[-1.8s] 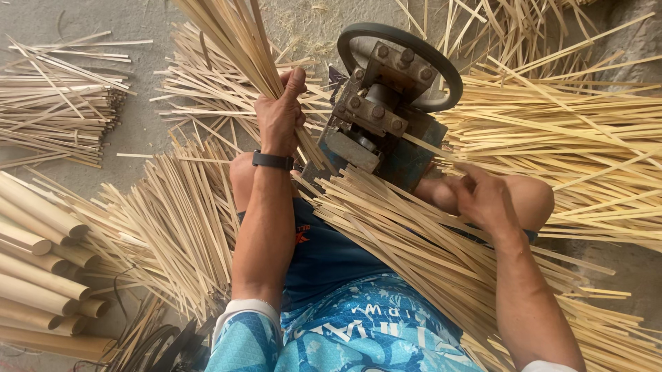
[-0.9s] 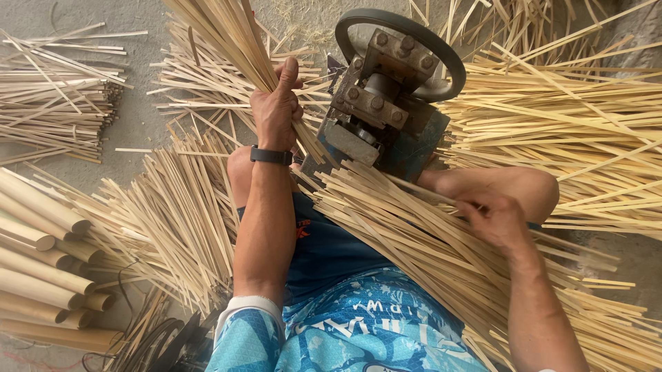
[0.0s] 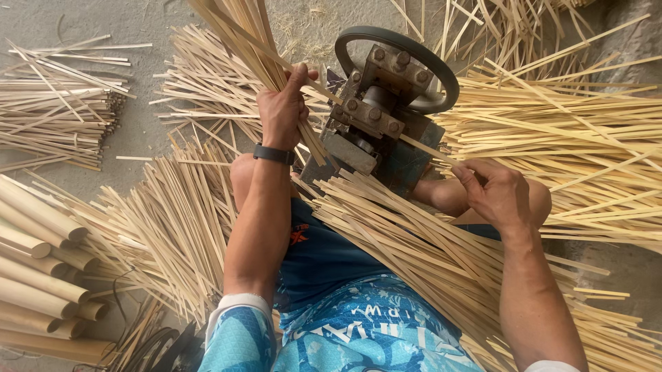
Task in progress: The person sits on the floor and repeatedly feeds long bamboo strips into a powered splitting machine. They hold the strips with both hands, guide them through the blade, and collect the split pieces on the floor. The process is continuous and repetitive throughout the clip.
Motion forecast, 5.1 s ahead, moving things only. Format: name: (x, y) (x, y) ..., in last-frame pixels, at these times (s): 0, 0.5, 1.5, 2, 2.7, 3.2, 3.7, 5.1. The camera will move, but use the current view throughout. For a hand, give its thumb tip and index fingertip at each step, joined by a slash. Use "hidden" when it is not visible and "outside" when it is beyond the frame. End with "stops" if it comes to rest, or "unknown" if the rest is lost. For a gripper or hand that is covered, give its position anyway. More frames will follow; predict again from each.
bundle of split bamboo strips: (261, 57) (206, 47) (221, 64) (225, 70) (248, 70) (250, 73) stops
thin bamboo strip: (414, 143) (306, 108) hidden hidden hidden hidden hidden hidden
thin bamboo strip: hidden hidden hidden hidden (462, 169) (414, 149) hidden hidden
left hand: (299, 67)/(307, 76) (237, 25)/(245, 33) (238, 56)/(254, 59) (258, 71)/(266, 86) (285, 75)/(288, 76) (287, 76)/(288, 82) (289, 78)/(289, 83) (291, 80)/(292, 84)
right hand: (454, 169)/(459, 164) (436, 158)/(446, 125) (511, 189)/(522, 197) (434, 223)/(438, 214) (451, 163)/(453, 161) (428, 207)/(441, 187) (464, 205)/(463, 202) (466, 214)/(466, 212)

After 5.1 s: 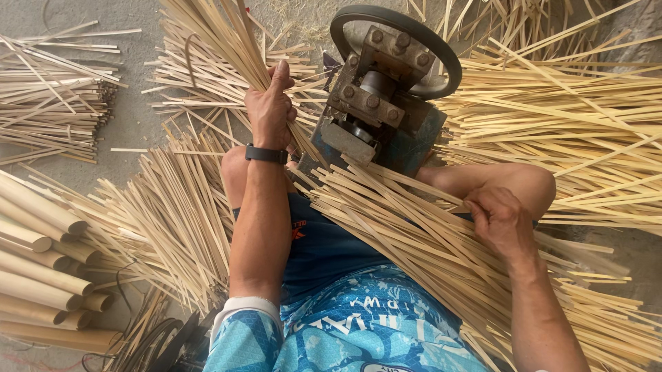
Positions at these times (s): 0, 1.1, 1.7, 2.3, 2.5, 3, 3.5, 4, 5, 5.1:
bundle of split bamboo strips: (243, 57) (256, 44) (213, 38) (279, 41) (176, 33) (258, 44) (245, 47) (254, 44) (218, 53) (223, 53)
thin bamboo strip: (465, 204) (419, 128) (258, 62) hidden hidden hidden hidden hidden hidden hidden
thin bamboo strip: hidden hidden hidden (519, 148) (497, 165) (433, 135) hidden hidden hidden hidden
thin bamboo strip: hidden hidden hidden hidden hidden hidden (511, 201) (417, 128) hidden hidden
left hand: (282, 64)/(283, 68) (300, 57)/(300, 57) (250, 43)/(252, 33) (299, 58)/(319, 57) (202, 17)/(222, 13) (302, 58)/(302, 58) (283, 57)/(290, 67) (296, 54)/(297, 58) (245, 53)/(261, 53) (257, 50)/(263, 71)
right hand: (467, 202)/(467, 199) (452, 160)/(454, 159) (455, 175)/(460, 161) (501, 145)/(507, 134) (476, 158)/(482, 150) (449, 162)/(453, 145) (480, 187)/(481, 185) (441, 141)/(443, 139) (487, 182)/(488, 178) (490, 169)/(494, 165)

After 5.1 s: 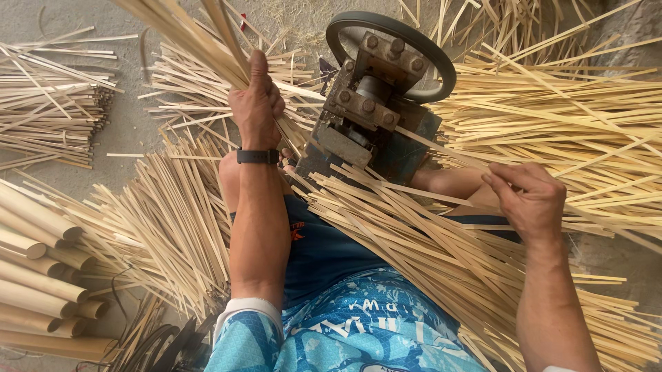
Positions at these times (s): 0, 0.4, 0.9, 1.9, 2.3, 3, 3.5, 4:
bundle of split bamboo strips: (222, 60) (231, 58) (232, 59) (216, 56) (225, 60) (247, 50) (178, 24) (287, 55)
thin bamboo strip: (502, 176) (436, 149) hidden hidden hidden hidden hidden hidden
thin bamboo strip: hidden hidden hidden (459, 207) (467, 216) (412, 132) (275, 76) hidden
left hand: (256, 56)/(262, 77) (271, 58)/(275, 71) (273, 58)/(275, 73) (247, 57)/(263, 60) (253, 59)/(266, 66) (286, 56)/(290, 61) outside/(208, 2) (321, 61)/(336, 64)
right hand: (485, 173)/(490, 168) (447, 170)/(453, 155) (488, 177)/(490, 173) (448, 204)/(448, 199) (468, 221)/(464, 217) (448, 153)/(451, 143) (437, 155)/(442, 135) (507, 149)/(499, 152)

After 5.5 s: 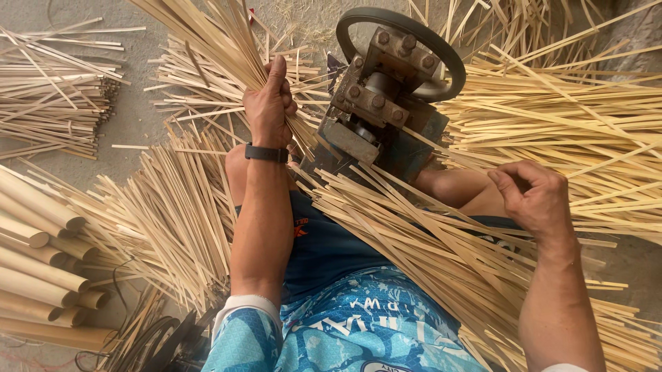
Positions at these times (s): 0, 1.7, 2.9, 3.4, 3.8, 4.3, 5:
bundle of split bamboo strips: (240, 57) outside hidden hidden hidden hidden hidden
thin bamboo strip: hidden hidden hidden hidden (467, 228) (481, 227) (525, 190)
left hand: (276, 59)/(280, 65) (397, 239)/(436, 211) (393, 257)/(394, 231) (399, 203)/(401, 202) (412, 222)/(417, 196) (373, 204)/(384, 195) (370, 193)/(378, 197)
right hand: (492, 171)/(496, 170) outside (463, 230)/(462, 219) (463, 252)/(471, 242) (480, 241)/(481, 233) (519, 233)/(516, 229) (539, 199)/(545, 204)

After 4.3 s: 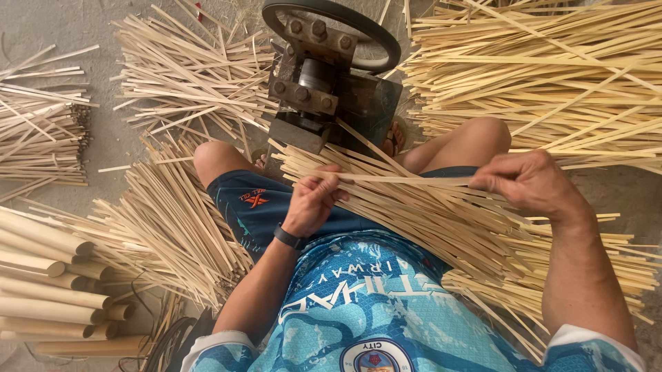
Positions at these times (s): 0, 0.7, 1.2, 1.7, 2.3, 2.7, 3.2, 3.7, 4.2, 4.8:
thin bamboo strip: (434, 181) (483, 135) (410, 116) (455, 130) (414, 160) (372, 103) (173, 19) (146, 15) (185, 13) (233, 7)
thin bamboo strip: hidden hidden hidden hidden hidden hidden hidden (476, 141) (382, 103) (391, 105)
left hand: (330, 177)/(341, 167) (326, 167)/(337, 169) (335, 158)/(346, 150) (353, 175)/(357, 165) (309, 160)/(315, 164) (251, 97)/(254, 94) (230, 27)/(236, 17) (167, 42)/(184, 31) (209, 30)/(239, 37) (272, 60)/(282, 52)
right hand: (471, 181)/(470, 176) (496, 142)/(505, 145) (393, 183)/(395, 162) (397, 115)/(404, 119) (407, 159)/(402, 151) (375, 111)/(378, 104) (390, 159)/(392, 149) (467, 143)/(468, 136) (412, 117)/(414, 112) (421, 160)/(417, 157)

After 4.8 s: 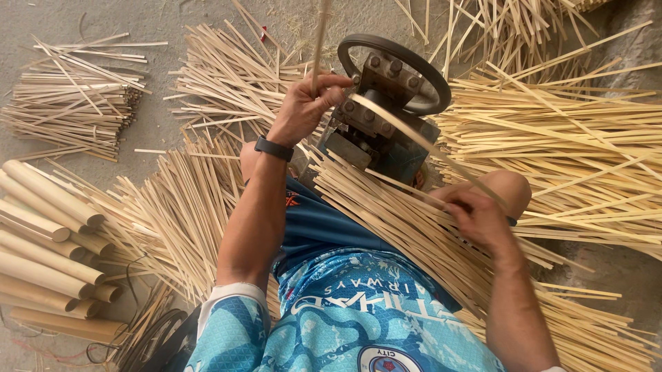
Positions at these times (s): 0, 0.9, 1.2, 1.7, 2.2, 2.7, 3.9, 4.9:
thin bamboo strip: (319, 46) (266, 47) (256, 64) (233, 66) (253, 72) (273, 84) (280, 76) (252, 72)
thin bamboo strip: (440, 202) (428, 155) hidden hidden hidden hidden hidden hidden
thin bamboo strip: hidden hidden hidden (494, 193) (475, 182) (480, 187) (483, 186) hidden
left hand: (339, 94)/(347, 89) (302, 69)/(290, 74) (289, 71)/(291, 74) (254, 79)/(265, 84) (274, 82)/(280, 94) (293, 92)/(296, 99) (302, 93)/(306, 98) (301, 68)/(310, 74)
right hand: (446, 208)/(442, 205) (433, 176)/(441, 165) (426, 210)/(427, 208) (467, 181)/(471, 180) (446, 167)/(448, 163) (461, 179)/(461, 178) (472, 180)/(476, 182) (419, 209)/(418, 204)

